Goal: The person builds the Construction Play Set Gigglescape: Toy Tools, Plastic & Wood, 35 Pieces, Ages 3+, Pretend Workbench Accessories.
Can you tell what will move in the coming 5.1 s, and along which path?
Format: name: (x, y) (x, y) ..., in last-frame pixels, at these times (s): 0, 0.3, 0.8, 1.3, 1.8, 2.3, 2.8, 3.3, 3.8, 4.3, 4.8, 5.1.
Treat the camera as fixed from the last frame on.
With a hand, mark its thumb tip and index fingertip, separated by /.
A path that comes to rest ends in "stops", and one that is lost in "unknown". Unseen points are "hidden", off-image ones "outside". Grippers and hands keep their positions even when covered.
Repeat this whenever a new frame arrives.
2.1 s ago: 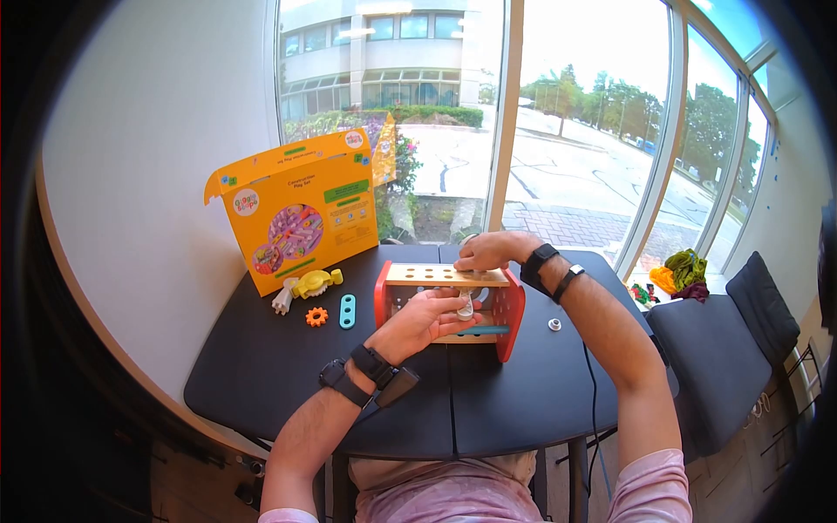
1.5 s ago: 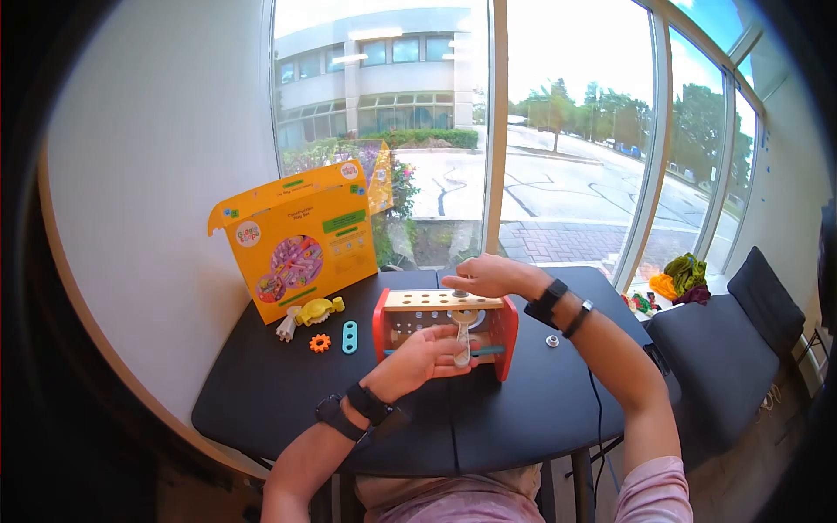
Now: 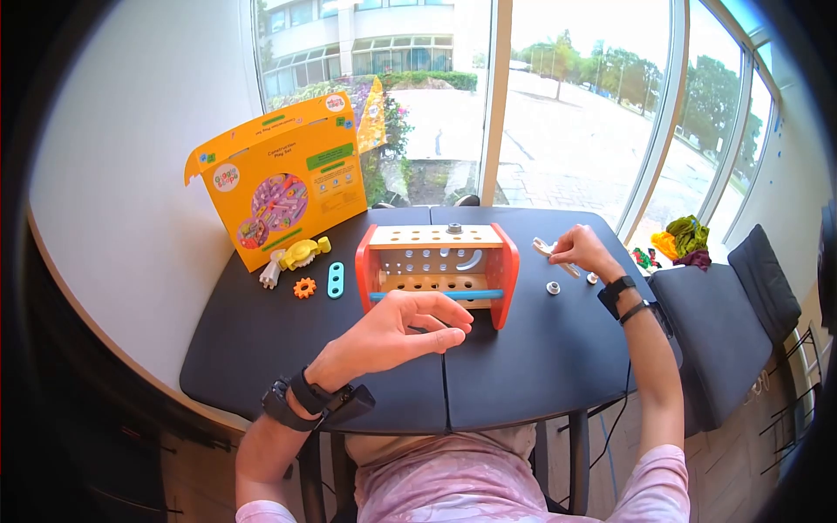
long white toy bolt: (592, 277) (592, 277) (592, 277) (592, 277) (592, 277) (592, 277) (592, 277) (592, 277) (592, 277) (586, 278) (580, 279) (571, 292)
left hand: (461, 337)/(469, 324) (464, 353)/(474, 338) (371, 220)/(363, 215) (366, 246)/(371, 230) (375, 296)/(363, 242) (373, 295)/(366, 260) (373, 297)/(365, 261) (374, 299)/(364, 263) (366, 305)/(354, 255) (284, 279)/(275, 249) (298, 287)/(291, 275) (311, 297)/(303, 283)
right hand: (552, 261)/(556, 254) (545, 268)/(551, 262) (517, 222)/(521, 249) (504, 238)/(498, 256) (504, 285)/(505, 217) (498, 297)/(497, 218) (498, 299)/(498, 222) (499, 300)/(501, 223) (521, 290)/(524, 218) (599, 284)/(593, 279) (577, 288)/(579, 280) (567, 309)/(562, 293)

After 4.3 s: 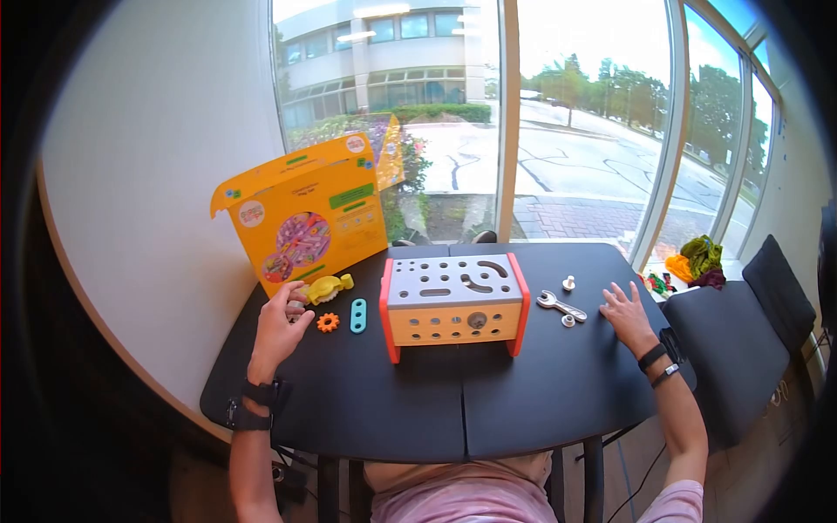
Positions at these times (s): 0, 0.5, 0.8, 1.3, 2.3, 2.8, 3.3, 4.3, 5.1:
orange gear: (327, 322) (327, 322) (330, 320) (339, 338) (415, 321) (433, 322) stops
long white toy bolt: (601, 308) (592, 311) (580, 326) (537, 351) (424, 339) (437, 338) (436, 333) stops
left hand: (310, 314)/(301, 285) (322, 321)/(315, 310) (334, 331)/(326, 317) (340, 333)/(338, 324) (408, 327)/(405, 316) (425, 328)/(421, 317) (425, 327)/(418, 312) (429, 349)/(423, 294) (424, 353)/(426, 295)
right hand: (612, 315)/(607, 309) (590, 320)/(592, 313) (579, 341)/(575, 326) (554, 356)/(548, 344) (431, 340)/(439, 344) (442, 342)/(451, 346) (438, 332)/(452, 341) (434, 329)/(450, 292) (537, 311)/(544, 310)

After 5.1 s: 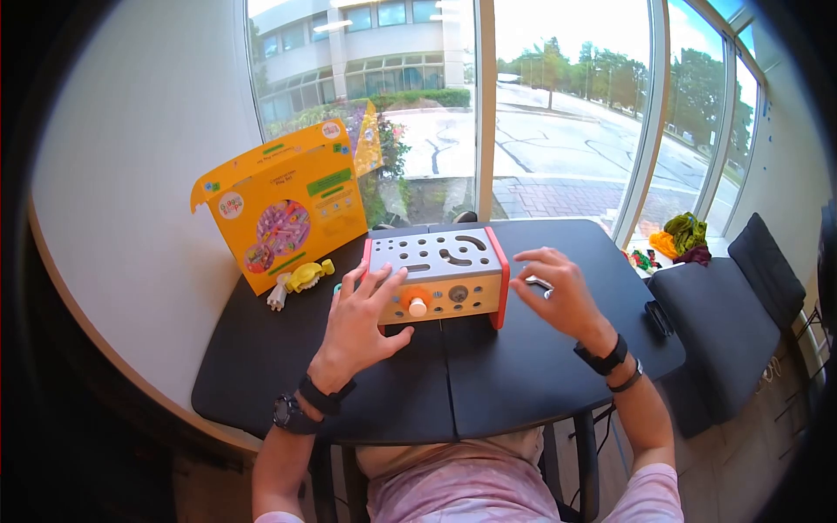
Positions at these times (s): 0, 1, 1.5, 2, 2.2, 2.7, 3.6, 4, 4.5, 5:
gray toy wrench: (541, 282) (538, 280) (545, 281) (556, 284) (557, 283) (556, 282) (564, 289) stops
short white toy bolt: (549, 258) (549, 258) (549, 258) (549, 258) (549, 258) (549, 258) (544, 255) (502, 228) (484, 250) (486, 254)
yellow toy circular saw: (302, 277) (302, 277) (302, 277) (304, 276) (304, 275) (305, 262) (309, 289) (301, 300) stops
left hand: (406, 331)/(403, 273) (316, 295)/(311, 279) (309, 302)/(295, 279) (293, 303)/(277, 291) (291, 300)/(276, 295) (301, 291)/(293, 304) (296, 315)/(275, 311) (356, 258)/(349, 234) (386, 262)/(395, 249) (386, 262)/(395, 249)
right hand: (515, 283)/(523, 282) (561, 291)/(556, 290) (565, 291)/(562, 290) (573, 291)/(575, 291) (568, 290)/(573, 289) (563, 287)/(565, 284) (549, 253)/(547, 250) (504, 234)/(502, 223) (485, 258)/(489, 249) (484, 252)/(489, 249)

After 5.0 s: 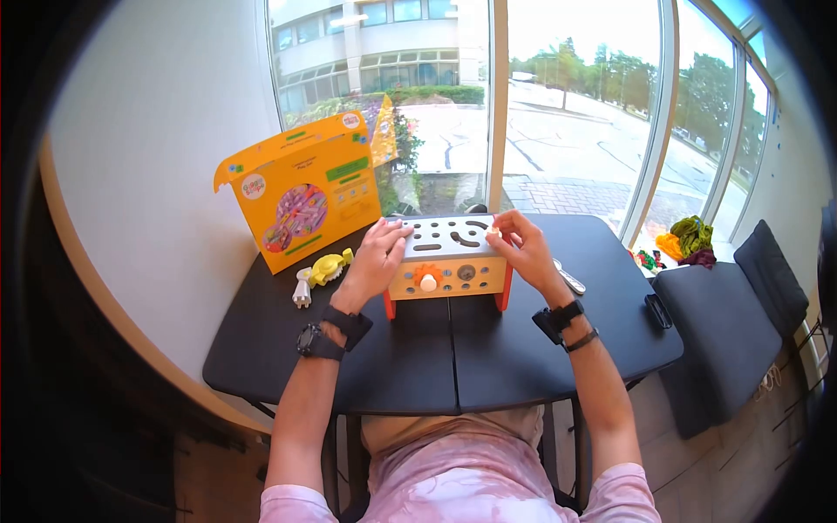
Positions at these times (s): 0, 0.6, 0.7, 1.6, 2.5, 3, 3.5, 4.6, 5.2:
short white toy bolt: (493, 235) (492, 235) (492, 236) (492, 236) (486, 200) stops
yellow toy circular saw: (323, 271) (323, 271) (323, 271) (323, 271) (326, 268) (320, 267) (347, 185) (391, 200) (390, 202)
left hand: (401, 241)/(409, 230) (400, 242)/(409, 230) (400, 242)/(409, 231) (400, 242)/(410, 230) (325, 279)/(301, 264) (310, 288)/(294, 286) (359, 205)/(362, 201) (398, 220)/(399, 213) (399, 224)/(396, 221)
right hand: (491, 234)/(496, 232) (498, 225)/(500, 233) (504, 223)/(498, 228) (497, 238)/(496, 236) (497, 271)/(500, 228) stops

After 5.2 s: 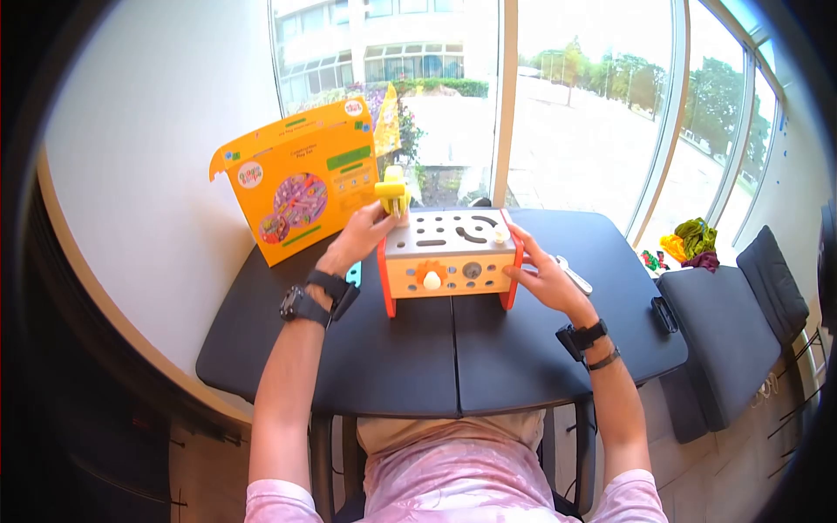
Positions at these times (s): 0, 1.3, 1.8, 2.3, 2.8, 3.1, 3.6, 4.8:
wooden toy workbench with red ends: (449, 255) (452, 245) stops
yellow toy circular saw: (394, 194) (439, 185) stops
left hand: (402, 217)/(399, 214) (439, 260)/(409, 227) (444, 255)/(411, 224) (442, 253)/(409, 223) (443, 253)/(410, 223) (442, 252)/(410, 223) (439, 252)/(402, 215) (357, 287)/(336, 285)
right hand: (505, 269)/(510, 222) (516, 223)/(507, 195) (513, 222)/(505, 192) (512, 220)/(505, 190) (511, 221)/(506, 190) (508, 223)/(505, 193) (515, 227)/(509, 191) (550, 251)/(546, 242)

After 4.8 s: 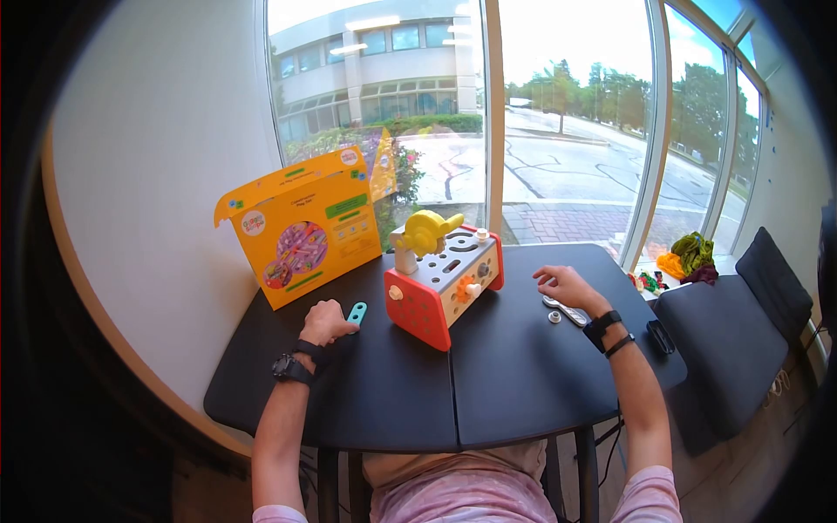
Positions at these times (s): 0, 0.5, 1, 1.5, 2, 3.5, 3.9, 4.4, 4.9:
teal three-hole strip: (356, 315) (359, 285) (432, 278) (437, 280) stops
left hand: (358, 330)/(337, 328) (347, 300)/(338, 295) (413, 287)/(406, 274) (419, 293)/(414, 271) (419, 295)/(415, 275) (424, 301)/(418, 276) stops
right hand: (540, 287)/(536, 278) (524, 278)/(520, 273) (468, 276)/(464, 267) (463, 286)/(461, 275) stops

